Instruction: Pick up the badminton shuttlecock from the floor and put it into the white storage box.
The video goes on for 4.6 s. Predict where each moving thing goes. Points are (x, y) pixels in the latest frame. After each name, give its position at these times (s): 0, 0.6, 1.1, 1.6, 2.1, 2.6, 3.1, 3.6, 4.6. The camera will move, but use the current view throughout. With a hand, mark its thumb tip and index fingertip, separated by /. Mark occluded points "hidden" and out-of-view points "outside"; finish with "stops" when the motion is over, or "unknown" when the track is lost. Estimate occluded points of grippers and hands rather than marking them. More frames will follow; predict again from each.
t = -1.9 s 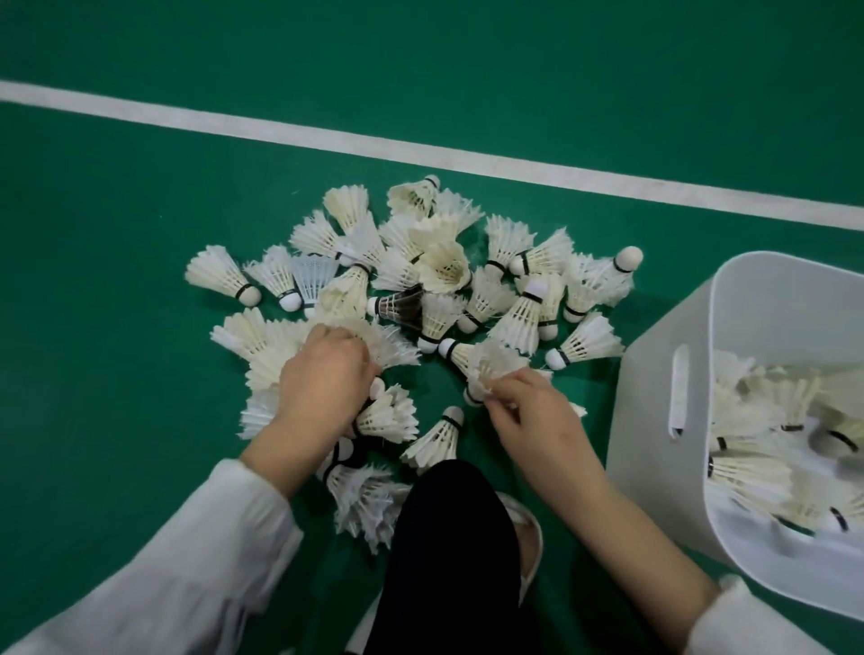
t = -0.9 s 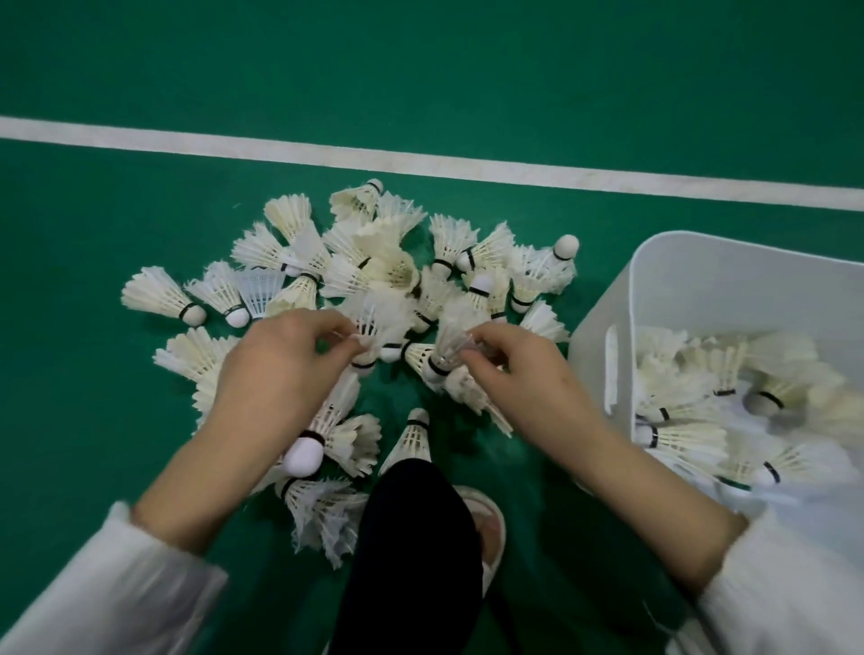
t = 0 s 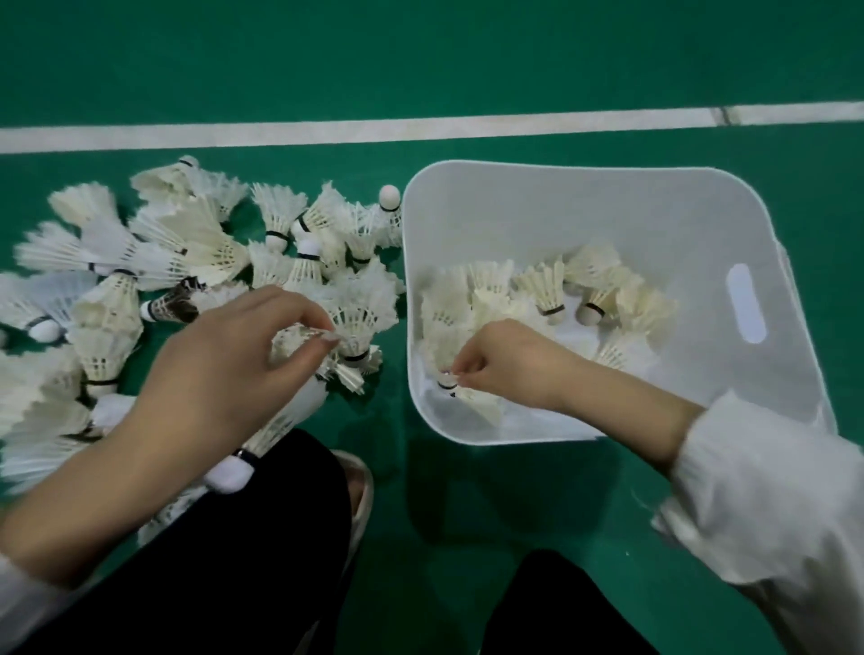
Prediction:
white shuttlecock: (358, 313) (368, 316) (398, 237) (484, 346) stops
white shuttlecock: (270, 435) (276, 436) (291, 398) (307, 350) (339, 337) (400, 278) (596, 295) (572, 309) (572, 309)
white shuttlecock: (354, 373) (354, 373) (354, 373) (354, 373) (354, 373) (354, 373) (354, 373) (354, 373) (307, 372)
white shuttlecock: (220, 297) (220, 297) (220, 297) (220, 297) (220, 297) (220, 297) (220, 297) (220, 297) (145, 318)
left hand: (349, 335)/(335, 330) (350, 338)/(345, 337) (330, 293)/(311, 227) (309, 339)/(300, 349) (346, 337)/(336, 335) (359, 302)/(356, 231) (328, 399)/(352, 353) (327, 376)/(328, 344) (191, 323)/(187, 307)
right hand: (454, 369)/(447, 368) (452, 332)/(434, 316) (413, 255)/(411, 250) (486, 366)/(480, 356) (499, 351)/(482, 326) (427, 290)/(428, 285) (589, 316)/(594, 334) (539, 230)/(533, 226) (305, 352)/(311, 351)

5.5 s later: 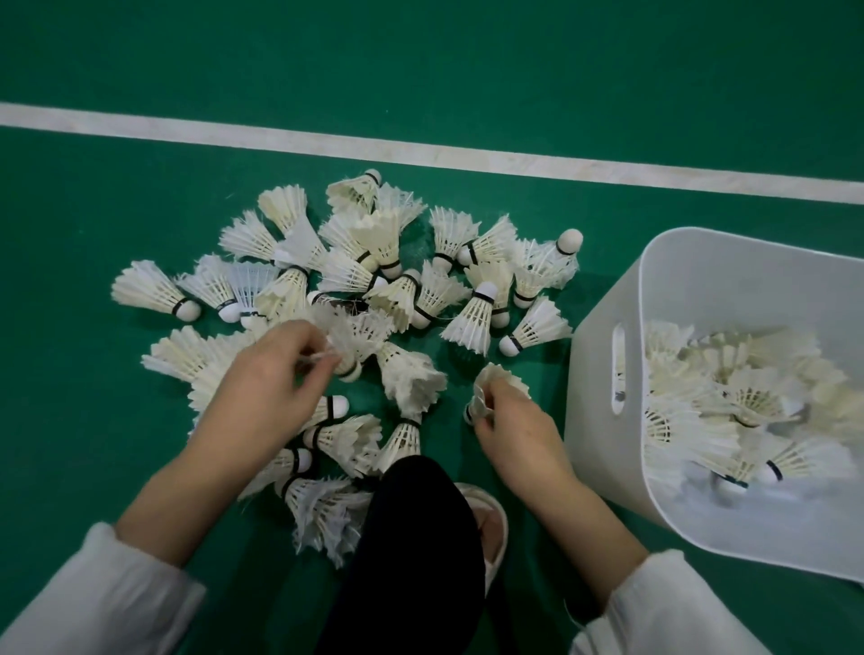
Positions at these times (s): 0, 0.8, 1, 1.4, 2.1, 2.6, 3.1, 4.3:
white shuttlecock: (493, 392) (772, 272) (854, 417) (727, 463) (718, 454) stops
white shuttlecock: (371, 328) (535, 294) (625, 340) (675, 363) (702, 341) (825, 330) (609, 406) (632, 409)
white shuttlecock: (335, 344) (443, 396) (528, 442) (587, 469) (592, 453) (613, 354) (551, 369) (679, 289)
white shuttlecock: (409, 375) (409, 375) (409, 375) (409, 375) (409, 375) (409, 375) hidden (436, 360)
left hand: (345, 354)/(329, 349) (521, 293)/(487, 303) (601, 350)/(578, 339) (656, 375)/(622, 364) (671, 359)/(640, 331) (612, 288)/(569, 245) (539, 392)/(529, 390) (465, 377)/(462, 328)
right hand: (479, 404)/(481, 392) (784, 307)/(781, 312) outside (746, 501)/(768, 508) (784, 358)/(769, 285) (812, 340)/outside (610, 416)/(610, 429) (685, 309)/(663, 312)

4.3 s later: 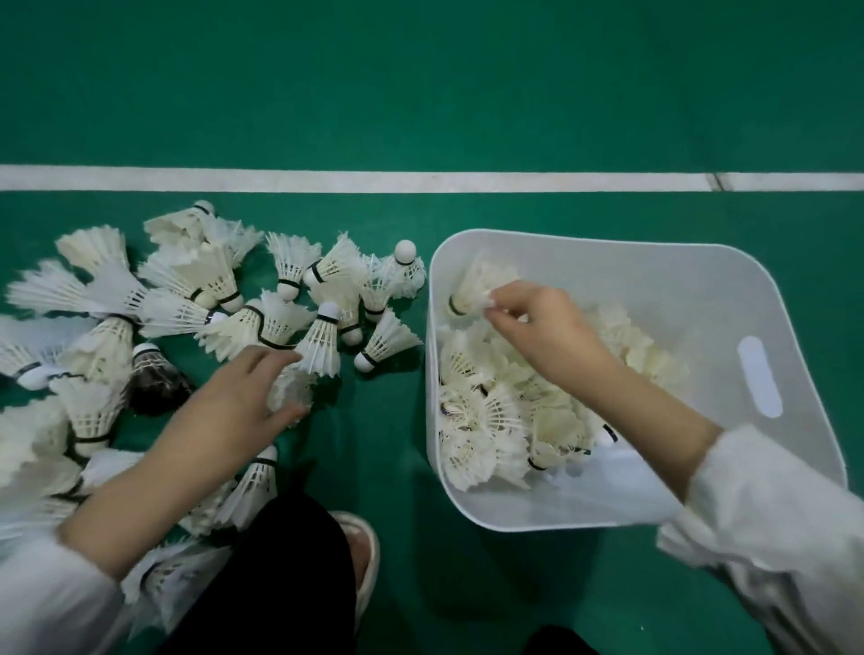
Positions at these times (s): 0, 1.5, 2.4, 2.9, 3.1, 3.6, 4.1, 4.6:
white shuttlecock: (479, 286) hidden hidden hidden hidden hidden (463, 317) (463, 317)
white shuttlecock: hidden (312, 379) (336, 400) (334, 399) (333, 398) (272, 355) (647, 371) (630, 382)
white shuttlecock: (232, 331) (232, 331) (232, 331) (226, 325) (221, 336) (234, 328) (366, 348) (394, 367)
white shuttlecock: (290, 389) (242, 411) (168, 470) (225, 404) (192, 441) (148, 472) (292, 486) (341, 495)
left hand: (303, 404)/(297, 353) (233, 423)/(249, 396) (218, 371)/(199, 370) (230, 334)/(231, 368) (203, 355)/(205, 358) (211, 361)/(203, 345) (357, 380)/(349, 369) (390, 392)/(381, 381)
right hand: (488, 304)/(478, 309) (328, 384)/(333, 396) (339, 415)/(337, 426) (338, 417)/(334, 428) (334, 413)/(331, 422) (281, 350)/(289, 373) (665, 385)/(662, 383) (640, 400)/(647, 424)

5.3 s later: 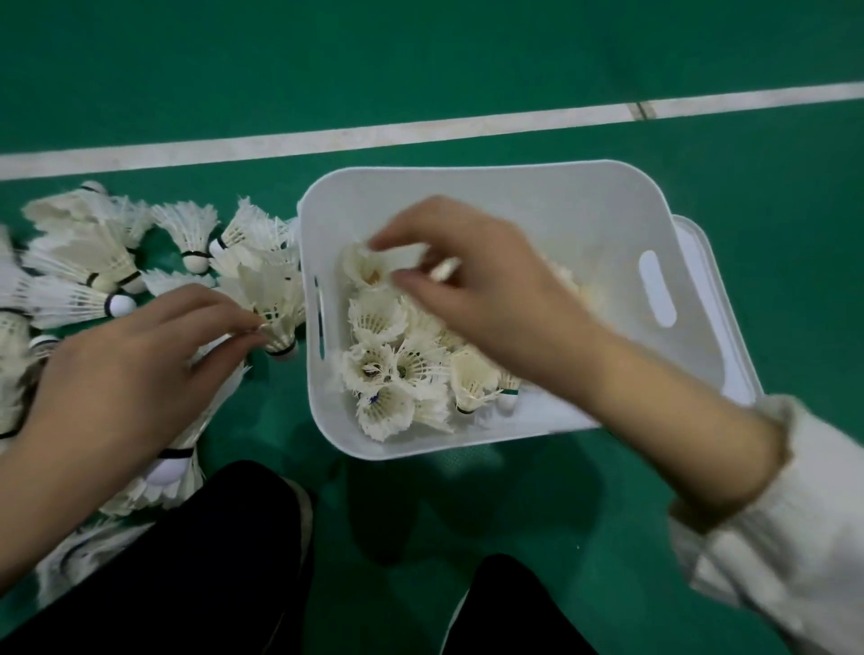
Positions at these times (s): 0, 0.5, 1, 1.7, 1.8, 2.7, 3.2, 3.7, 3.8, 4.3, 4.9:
white shuttlecock: (274, 308) (225, 290) (532, 245) (551, 390) stops
white shuttlecock: (189, 432) (153, 430) (231, 311) (260, 307) (265, 298) (566, 355) hidden hidden hidden hidden hidden
white shuttlecock: (166, 461) (166, 461) (166, 461) (166, 461) (166, 461) (166, 461) (166, 461) (152, 463) (155, 466) (192, 416) (203, 400)
white shuttlecock: (88, 487) (88, 487) (88, 487) (88, 487) (88, 487) (88, 487) (88, 487) (75, 486) (87, 477) (102, 448) (117, 460)
left hand: (259, 327)/(259, 326) (219, 325)/(219, 300) (238, 334)/(241, 332) (258, 344)/(254, 343) (264, 340)/(257, 337) (288, 365)/(285, 370) (93, 386)/(107, 375) (72, 470)/(67, 456) (90, 464)/(92, 446) (65, 499)/(47, 485) (148, 366)/(135, 342)
right hand: (389, 267)/(359, 238) (235, 307)/(227, 300) (544, 253)/(558, 264) (554, 335)/(545, 304) (465, 279)/(443, 228) (581, 379)/(591, 398) (271, 330)/(279, 327) (130, 510)/(135, 485) (147, 493)/(148, 473) (222, 405)/(198, 371) (218, 419)/(245, 399)

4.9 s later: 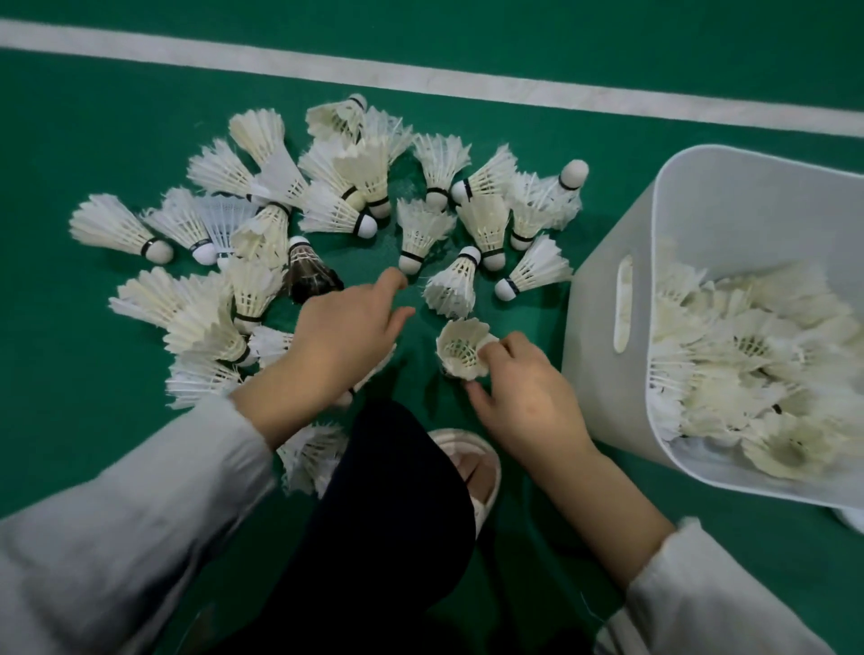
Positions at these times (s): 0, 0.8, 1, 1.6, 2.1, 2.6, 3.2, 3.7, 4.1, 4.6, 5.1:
white shuttlecock: (466, 347) (636, 235) outside outside outside outside (774, 419) (723, 419) stops
white shuttlecock: (367, 375) (403, 340) (491, 371) (766, 439) (736, 404) (687, 407) (681, 414) (704, 429) (824, 287) (776, 316) (788, 259)
white shuttlecock: (455, 284) (474, 255) (567, 290) (793, 326) (838, 345) (770, 355) (759, 353) (779, 372) (835, 284) (768, 340) hidden
left hand: (415, 297)/(399, 270) (457, 224)/(449, 226) (563, 251)/(546, 257) (834, 274)/(801, 286) outside/(841, 306) (785, 313)/(763, 318) (784, 319)/(755, 319) (832, 336)/(801, 346) (803, 343)/(801, 330) (760, 352)/(728, 344) (767, 284)/(765, 257)
right hand: (468, 368)/(485, 355) (601, 241)/(586, 245) outside (845, 448)/(845, 450) (820, 381)/(824, 387) (807, 359)/(800, 363) (763, 446)/(731, 413) (783, 390)/(761, 365) (837, 313)/(847, 287) (769, 346)/(777, 325) (791, 277)/(777, 277)

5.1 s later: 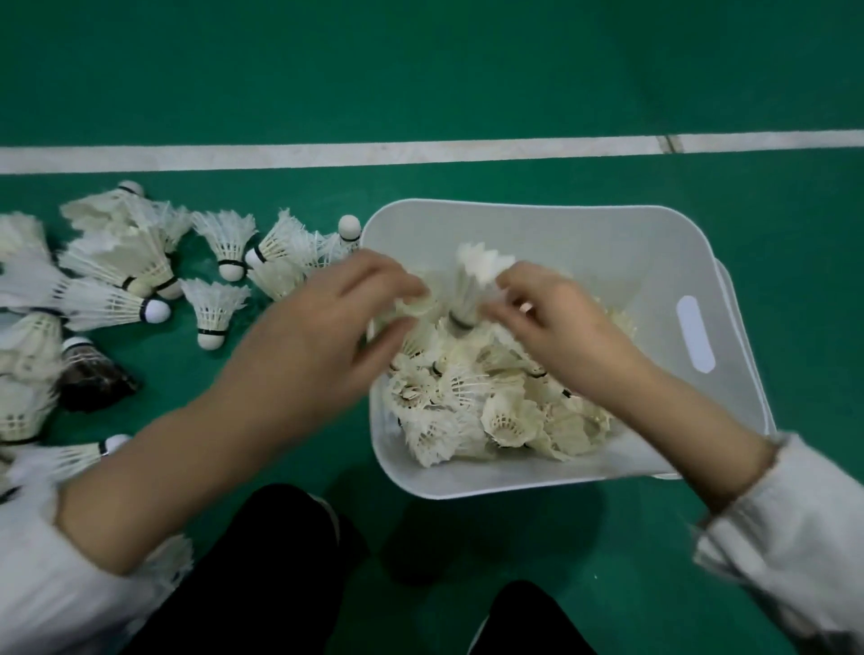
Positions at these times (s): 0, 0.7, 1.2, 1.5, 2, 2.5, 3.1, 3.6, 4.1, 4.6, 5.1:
frayed white shuttlecock: hidden (133, 582) (133, 582) (142, 563) (218, 393) (226, 404) (166, 440) (148, 441) (335, 197) (486, 363) (491, 392)
frayed white shuttlecock: hidden (51, 586) (10, 630) (88, 570) (111, 472) (86, 482) outside outside (187, 418) (303, 424) (327, 451)
white shuttlecock: hidden hidden outside outside hidden hidden outside outside (200, 307) (399, 320) (429, 349)
left hand: (417, 320)/(426, 294) (185, 387)/(193, 379) (36, 574)/(47, 550) (89, 558)/(92, 534) (81, 475)/(114, 467) (93, 465)/(84, 478) (3, 562)/outside (38, 542)/(39, 545) (253, 295)/(255, 273) (394, 319)/(390, 304) (428, 336)/(427, 328)
right hand: (481, 298)/(482, 297) (437, 295)/(441, 277) (86, 537)/(86, 525) (132, 570)/(136, 539) (247, 386)/(239, 369) (225, 449)/(244, 389) (167, 445)/(190, 443) (155, 445)/(173, 445) (375, 189)/(385, 212) (484, 379)/(497, 396) (478, 331)/(471, 278)

